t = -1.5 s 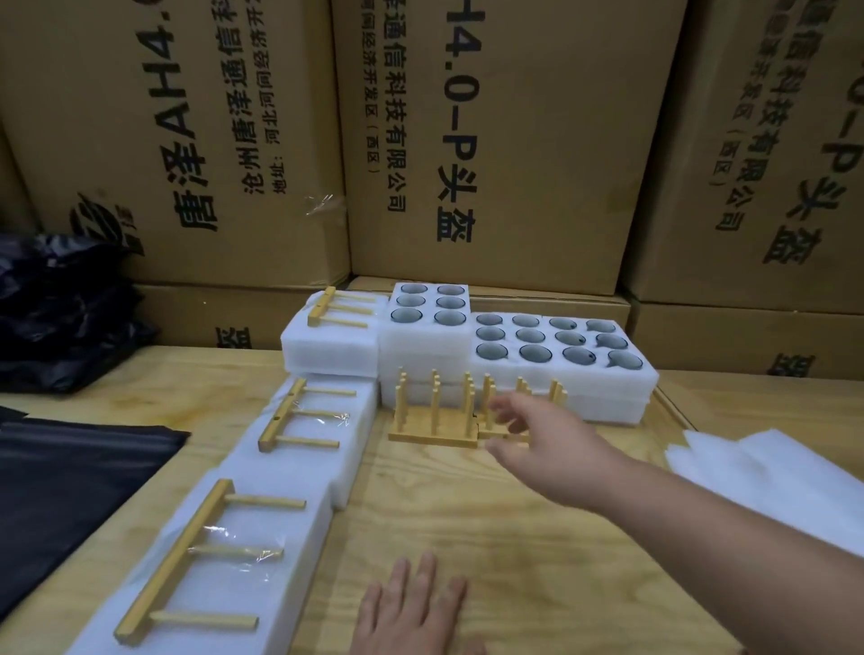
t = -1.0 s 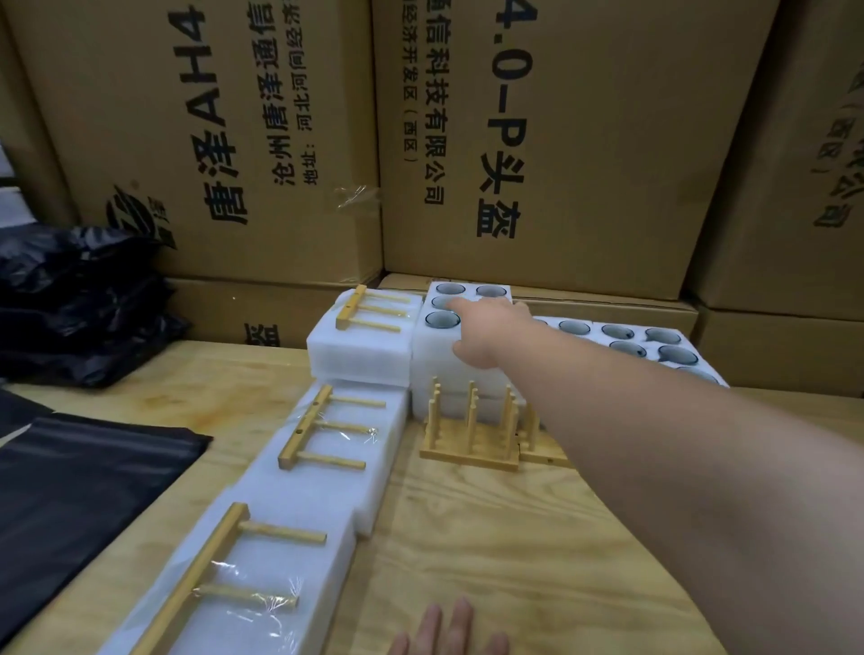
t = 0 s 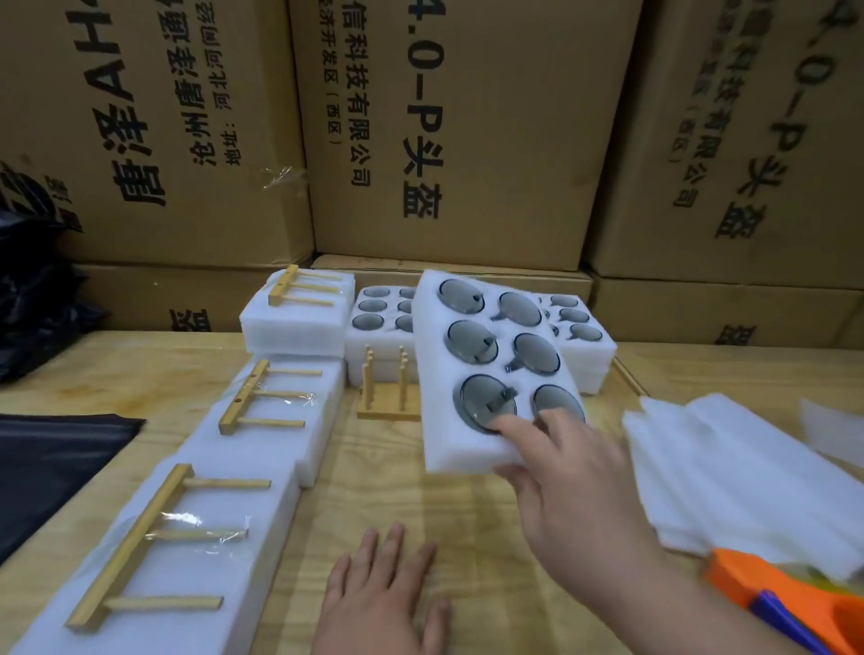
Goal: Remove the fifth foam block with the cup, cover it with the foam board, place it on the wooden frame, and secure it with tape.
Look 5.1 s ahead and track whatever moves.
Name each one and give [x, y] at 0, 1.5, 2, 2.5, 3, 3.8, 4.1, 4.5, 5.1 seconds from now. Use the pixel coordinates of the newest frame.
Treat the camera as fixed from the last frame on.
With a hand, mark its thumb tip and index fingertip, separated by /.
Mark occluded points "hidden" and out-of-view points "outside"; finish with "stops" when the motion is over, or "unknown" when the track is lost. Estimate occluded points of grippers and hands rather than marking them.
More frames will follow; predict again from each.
white foam block with six cups: [494, 370] [539, 570] stops
thin white foam sheet: [776, 473] [776, 473] [776, 473] [777, 479] [760, 411] [502, 469] [507, 489] [513, 508] [511, 516]
left hand: [456, 623]/[450, 587] [420, 593]/[427, 544] [429, 595]/[428, 543] [430, 595]/[429, 543] [431, 595]/[430, 542] [430, 596]/[429, 542] [427, 594]/[428, 540] [385, 546]/[409, 523] [399, 521]/[437, 515]
right hand: [509, 473]/[501, 425] [579, 570]/[581, 520] [779, 421]/[840, 415] [770, 465]/[809, 475] [800, 439]/[804, 437] [578, 448]/[546, 440] [563, 478]/[546, 474] [603, 487]/[603, 463] [593, 491]/[569, 488]

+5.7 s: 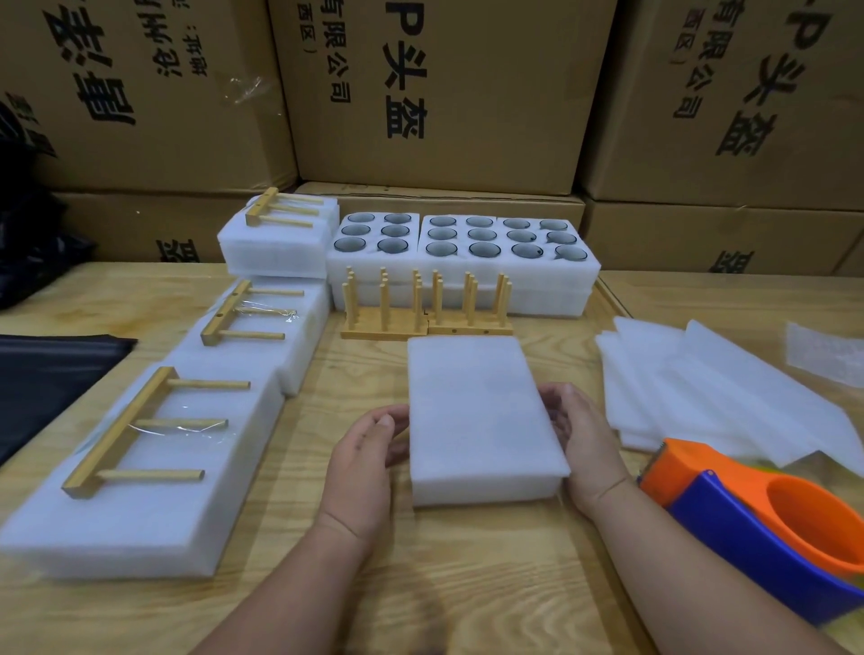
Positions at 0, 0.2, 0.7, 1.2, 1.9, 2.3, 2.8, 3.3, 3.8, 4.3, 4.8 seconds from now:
wooden three-peg rack: [383, 321] [383, 321] [383, 321] [383, 321] [383, 321] [383, 321] [385, 320] [377, 302] [456, 311] [468, 380] [468, 384]
left hand: [383, 420]/[411, 413] [383, 422]/[412, 414] [386, 421]/[416, 409] [382, 421]/[411, 412] [374, 412]/[397, 408] [377, 328]/[377, 335] [391, 316]/[379, 319] [374, 295]/[375, 301] [458, 304]/[460, 310] [466, 370]/[475, 374] [404, 346]/[409, 322]
right hand: [559, 387]/[526, 395] [562, 385]/[525, 391] [567, 384]/[526, 400] [567, 387]/[529, 397] [541, 423]/[523, 404] [551, 443]/[538, 415] [547, 432]/[533, 416] stops

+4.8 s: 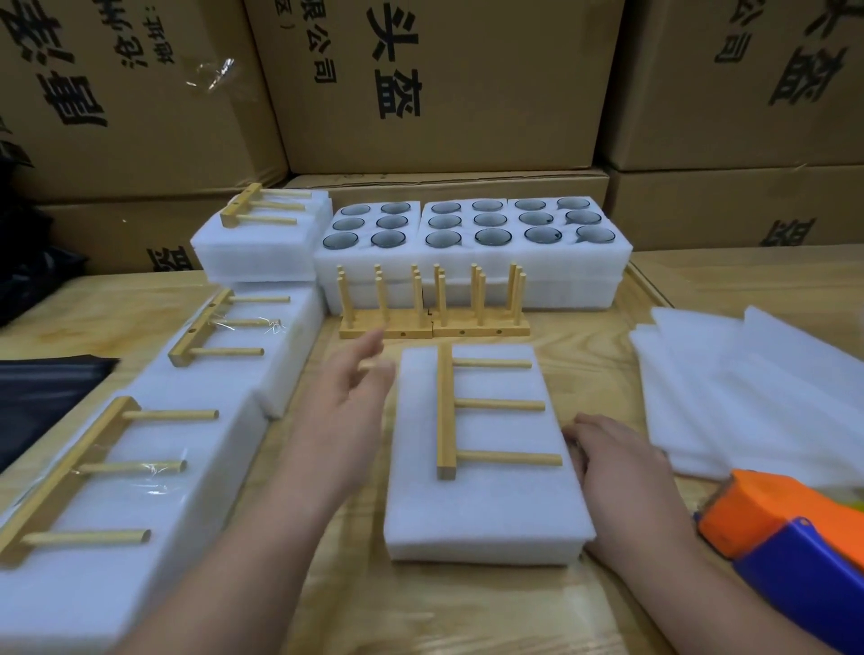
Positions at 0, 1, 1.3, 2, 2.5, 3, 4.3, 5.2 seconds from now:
wooden three-peg rack: [473, 405] [477, 422] [477, 418] [474, 425] stops
orange and blue tape dispenser: [799, 556] [799, 556] [799, 556] [799, 556] [808, 559] [631, 438] [538, 388] [542, 350]
left hand: [390, 363]/[396, 332] [448, 414]/[458, 387] [472, 420]/[474, 402] [358, 422]/[379, 406] [298, 473]/[334, 475] [566, 393]/[522, 332] [409, 334]/[414, 351] [393, 318]/[390, 340]
right hand: [572, 448]/[557, 435] [585, 470]/[534, 442] [585, 474]/[534, 446] outside [803, 619]/outside [622, 528]/[714, 525] [564, 343]/[605, 388] [551, 310]/[611, 349]

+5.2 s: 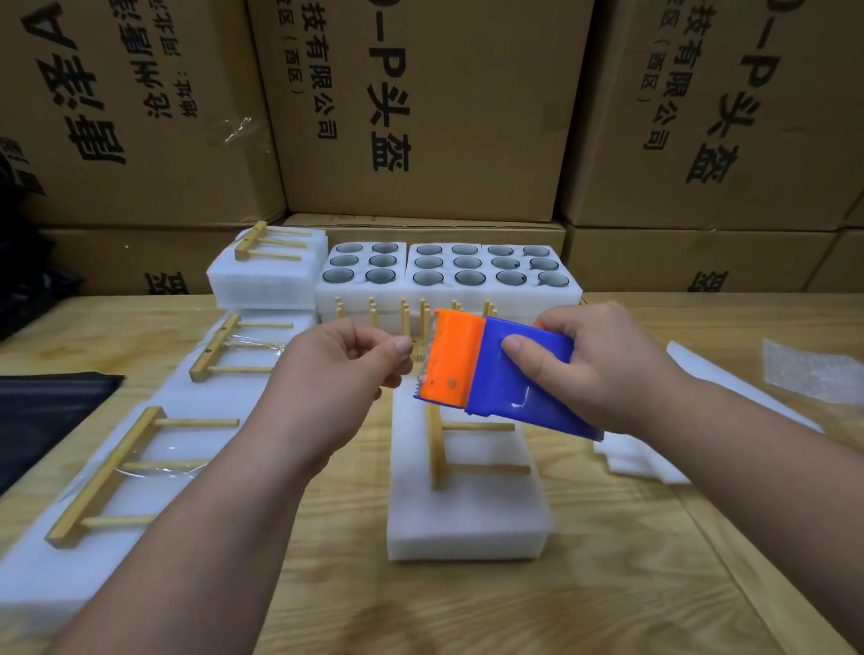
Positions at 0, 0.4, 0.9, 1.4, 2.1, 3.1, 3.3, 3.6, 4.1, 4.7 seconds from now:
orange and blue tape dispenser: [510, 371] [605, 365] [561, 364] [556, 370] [538, 382] [546, 387] [522, 391] [524, 388] [543, 392] [577, 345]
left hand: [403, 344]/[400, 360] [349, 335]/[339, 348] [459, 364]/[441, 317] [452, 360]/[461, 350] [441, 356]/[441, 370] [389, 306]/[390, 324] [388, 261]/[386, 282] [440, 188]/[429, 214] [408, 259]/[405, 275] [329, 341]/[328, 354]
right hand: [516, 341]/[557, 369] [604, 326]/[622, 359] [573, 317]/[585, 354] [561, 325]/[579, 366] [560, 338]/[562, 370] [545, 417]/[580, 393] [534, 482]/[533, 389] [530, 467]/[506, 401] [546, 454]/[542, 391] [576, 318]/[582, 331]

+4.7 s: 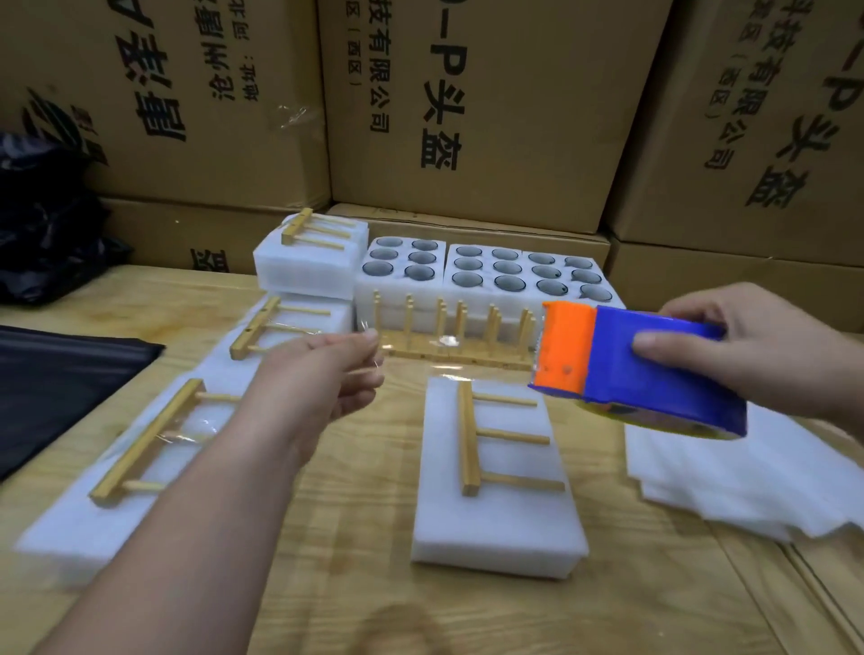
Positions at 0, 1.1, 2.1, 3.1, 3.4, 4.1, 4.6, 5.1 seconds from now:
orange and blue tape dispenser: [639, 366] [576, 379] [593, 399] [620, 425] [669, 427] [690, 439] [644, 438] [656, 472]
left hand: [375, 334]/[372, 346] [410, 444]/[409, 453] [455, 405]/[428, 389] [569, 489]/[505, 380] [568, 489]/[505, 381] [569, 493]/[507, 386] [572, 497]/[540, 412] [572, 496]/[540, 420]
right hand: [644, 338]/[641, 351] [540, 329]/[586, 363] [560, 356]/[598, 385] [589, 384]/[639, 411] [635, 379]/[666, 413] [622, 403]/[683, 417] [573, 391]/[598, 393] [622, 403]/[632, 427]

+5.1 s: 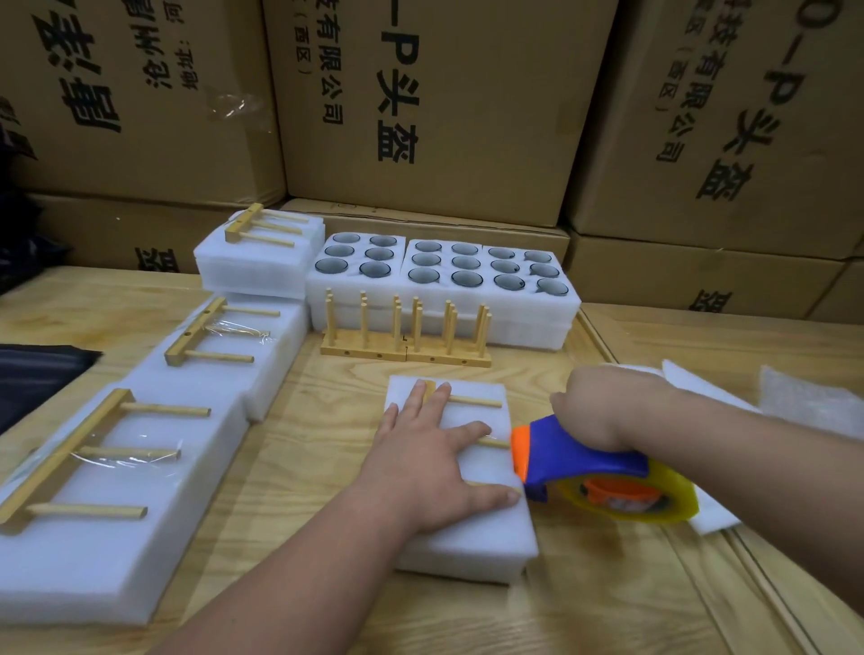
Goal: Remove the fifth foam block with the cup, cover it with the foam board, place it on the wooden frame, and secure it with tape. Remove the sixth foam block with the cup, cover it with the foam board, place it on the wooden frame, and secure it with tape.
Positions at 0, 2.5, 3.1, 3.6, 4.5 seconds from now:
white foam block with six cups: [456, 483] [379, 459] [175, 318] [188, 319] [185, 325]
thin white foam sheet: [462, 461] [384, 428] [178, 286] [190, 290] [186, 298]
wooden three-peg rack: [459, 440] [396, 396] [187, 263] [198, 274] [196, 284]
orange and blue tape dispenser: [601, 466] [588, 449] stops
left hand: [516, 495]/[490, 418] [331, 443]/[313, 434] [123, 301]/[121, 319] [136, 293]/[119, 320] [450, 507]/[446, 456]
right hand: [569, 398]/[580, 421] [484, 456]/[471, 452] [424, 534]/[433, 475] [446, 601]/[451, 553] [494, 507]/[498, 480]

